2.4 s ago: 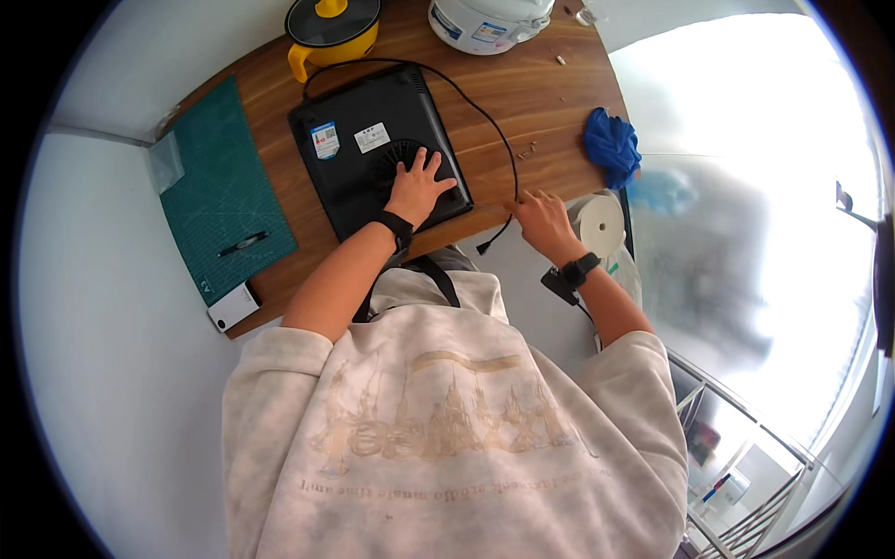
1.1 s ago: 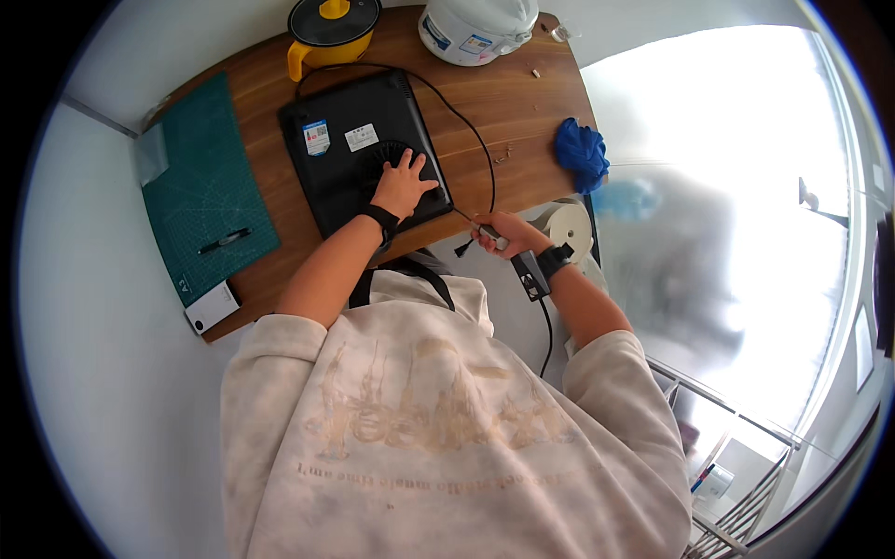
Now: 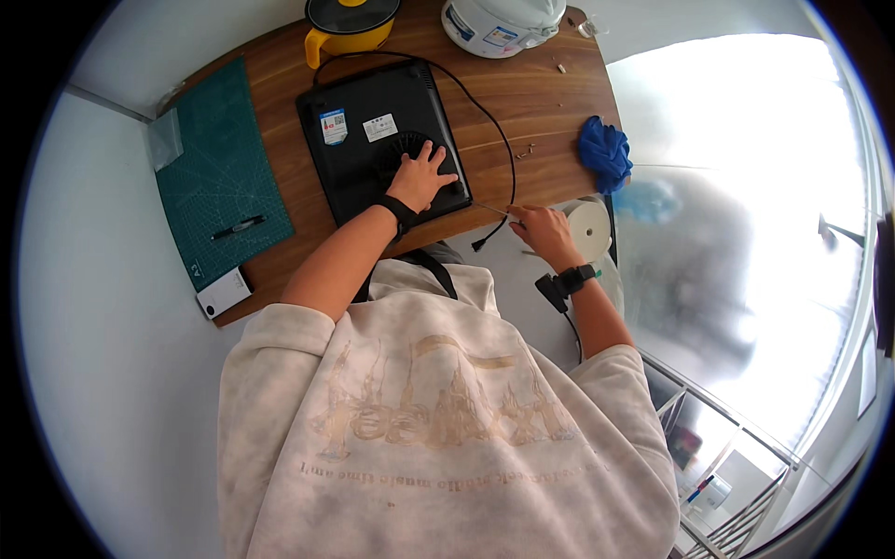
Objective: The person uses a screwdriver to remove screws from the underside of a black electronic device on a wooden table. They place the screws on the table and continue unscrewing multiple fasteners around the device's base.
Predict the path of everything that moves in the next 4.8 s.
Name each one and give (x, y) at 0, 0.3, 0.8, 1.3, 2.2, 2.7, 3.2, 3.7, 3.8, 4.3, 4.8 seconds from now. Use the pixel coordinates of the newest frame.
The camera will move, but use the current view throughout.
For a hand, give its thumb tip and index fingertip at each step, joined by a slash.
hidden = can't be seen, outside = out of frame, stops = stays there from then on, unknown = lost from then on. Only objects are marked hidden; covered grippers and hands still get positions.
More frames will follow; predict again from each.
screwdriver: (509, 217) (509, 211) (495, 187) (494, 215) (507, 226) (505, 217) (506, 209) (503, 195) (499, 192) (495, 216) (506, 223)
right hand: (516, 226)/(511, 211) (516, 219)/(511, 207) (510, 188)/(508, 187) (498, 220)/(502, 226) (509, 239)/(509, 225) (518, 223)/(507, 212) (520, 214)/(508, 203) (519, 200)/(510, 199) (517, 196)/(511, 196) (494, 220)/(494, 229) (503, 219)/(503, 230)

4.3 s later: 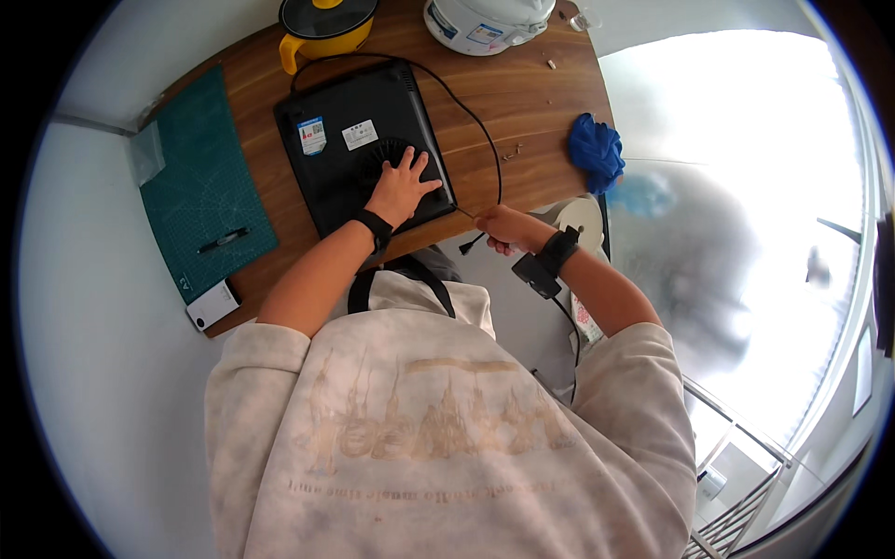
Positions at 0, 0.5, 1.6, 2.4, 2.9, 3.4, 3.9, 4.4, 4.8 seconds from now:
screwdriver: (481, 221) (493, 228) (493, 203) (491, 204) (473, 199) (478, 223) (480, 240) (506, 235) (501, 227)
left hand: (407, 216)/(439, 183) (408, 213)/(440, 181) (408, 213)/(439, 180) (409, 213)/(439, 180) (405, 211)/(437, 180) (406, 210)/(437, 180) (405, 211)/(436, 179) (430, 204)/(427, 185) (431, 203)/(426, 188)
right hand: (480, 225)/(481, 235) (490, 225)/(490, 235) (508, 210)/(499, 204) (504, 207)/(499, 204) (488, 202)/(490, 199) (476, 224)/(477, 236) (485, 228)/(468, 239) (512, 235)/(498, 244) (505, 227)/(493, 236)

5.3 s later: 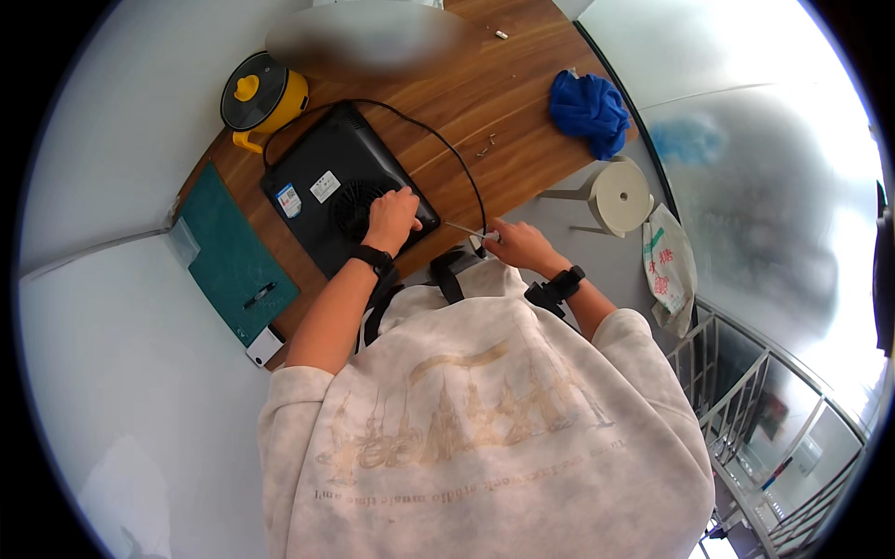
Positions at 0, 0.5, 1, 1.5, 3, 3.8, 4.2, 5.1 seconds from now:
screwdriver: (485, 235) (485, 227) (482, 225) (480, 216) (474, 220) (472, 208) (471, 209) (459, 232)
left hand: (416, 223)/(406, 212) (416, 216)/(408, 210) (415, 198)/(411, 206) stops
right hand: (485, 240)/(492, 235) (488, 233)/(486, 223) (487, 229)/(484, 220) (494, 223)/(479, 210) (478, 226)/(467, 222) (488, 211)/(471, 207) (487, 212)/(473, 207) (445, 221)/(447, 231)

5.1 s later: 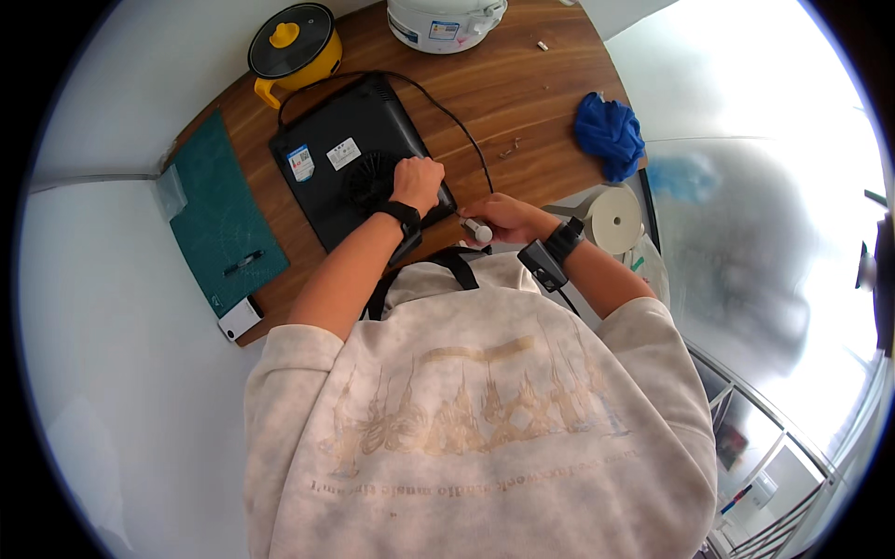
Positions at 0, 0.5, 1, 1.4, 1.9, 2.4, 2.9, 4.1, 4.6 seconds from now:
screwdriver: (474, 226) (484, 231) (487, 214) (493, 210) (490, 207) (476, 198) (482, 211) (501, 197) (496, 203)
left hand: (428, 190)/(425, 190) (427, 191)/(422, 192) (429, 190)/(420, 187) (427, 187)/(418, 184) (435, 194)/(418, 183) (435, 196)/(418, 184) (436, 194)/(421, 183) (339, 176)/(299, 195) (336, 178)/(307, 196)
right hand: (462, 212)/(462, 224) (478, 225)/(478, 224) (489, 220)/(486, 218) (496, 216)/(494, 208) (495, 212)/(497, 209) (491, 207)/(486, 205) (486, 218)/(491, 217) (508, 207)/(501, 197) (504, 213)/(495, 202)

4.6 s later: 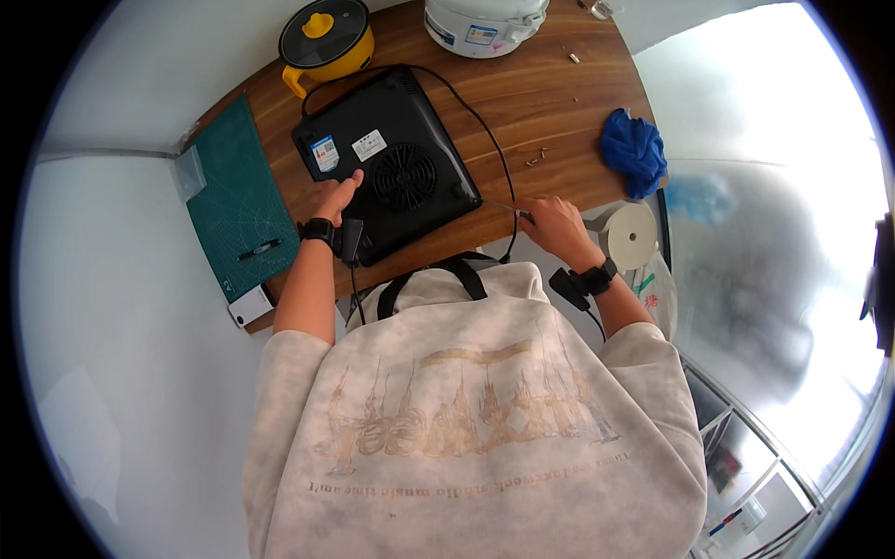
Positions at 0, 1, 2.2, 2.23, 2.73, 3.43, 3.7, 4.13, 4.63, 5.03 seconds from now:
screwdriver: (519, 211) (501, 200) (524, 151) (524, 152) (525, 149) (503, 175) (491, 192) (488, 191) (492, 174) (489, 187)
left hand: (359, 171)/(327, 187) (362, 171)/(317, 187) (351, 214)/(332, 210) (352, 218)/(334, 215) (362, 225)/(341, 227) (330, 196)/(313, 197) (314, 145)/(287, 139) (308, 140)/(302, 128) (296, 164)/(286, 163) (294, 145)/(281, 150)
right hand: (527, 221)/(518, 209) (518, 208)/(516, 210) (521, 162)/(528, 155) (521, 162)/(528, 156) (524, 162)/(528, 159) (500, 186)/(503, 185) (480, 197)/(480, 198) (478, 193)/(480, 197) (479, 175)/(480, 179) (479, 192)/(479, 194)

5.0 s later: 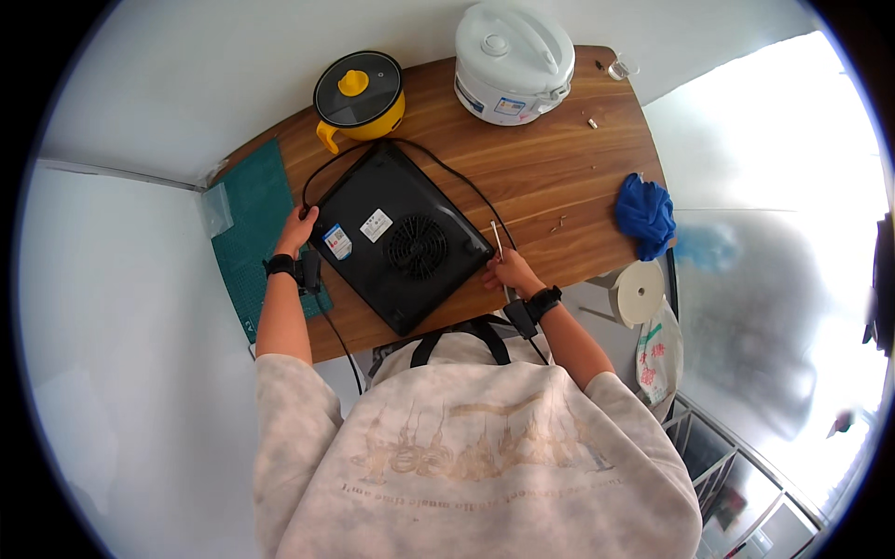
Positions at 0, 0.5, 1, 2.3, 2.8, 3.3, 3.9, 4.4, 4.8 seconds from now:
black induction cooker: (400, 235) (394, 248) (395, 248) (396, 229) (404, 211) stops
screwdriver: (501, 256) (499, 236) (500, 233) (508, 232) (511, 167) (526, 170) (519, 225) (511, 226) (511, 226)
black power cord with plug: hidden hidden hidden (488, 249) (506, 177) (511, 180) stops
left hand: (316, 206)/(304, 206) (305, 243)/(294, 251) (309, 241)/(292, 256) (333, 251)/(289, 266) (349, 257)/(309, 276) (347, 266)/(313, 274) (421, 253)/(411, 231) stops
right hand: (491, 261)/(491, 263) (487, 241)/(488, 246) (481, 238)/(481, 242) (500, 255)/(504, 260) (513, 183)/(519, 180) (517, 188)/(524, 184) (503, 240)/(505, 235) stops

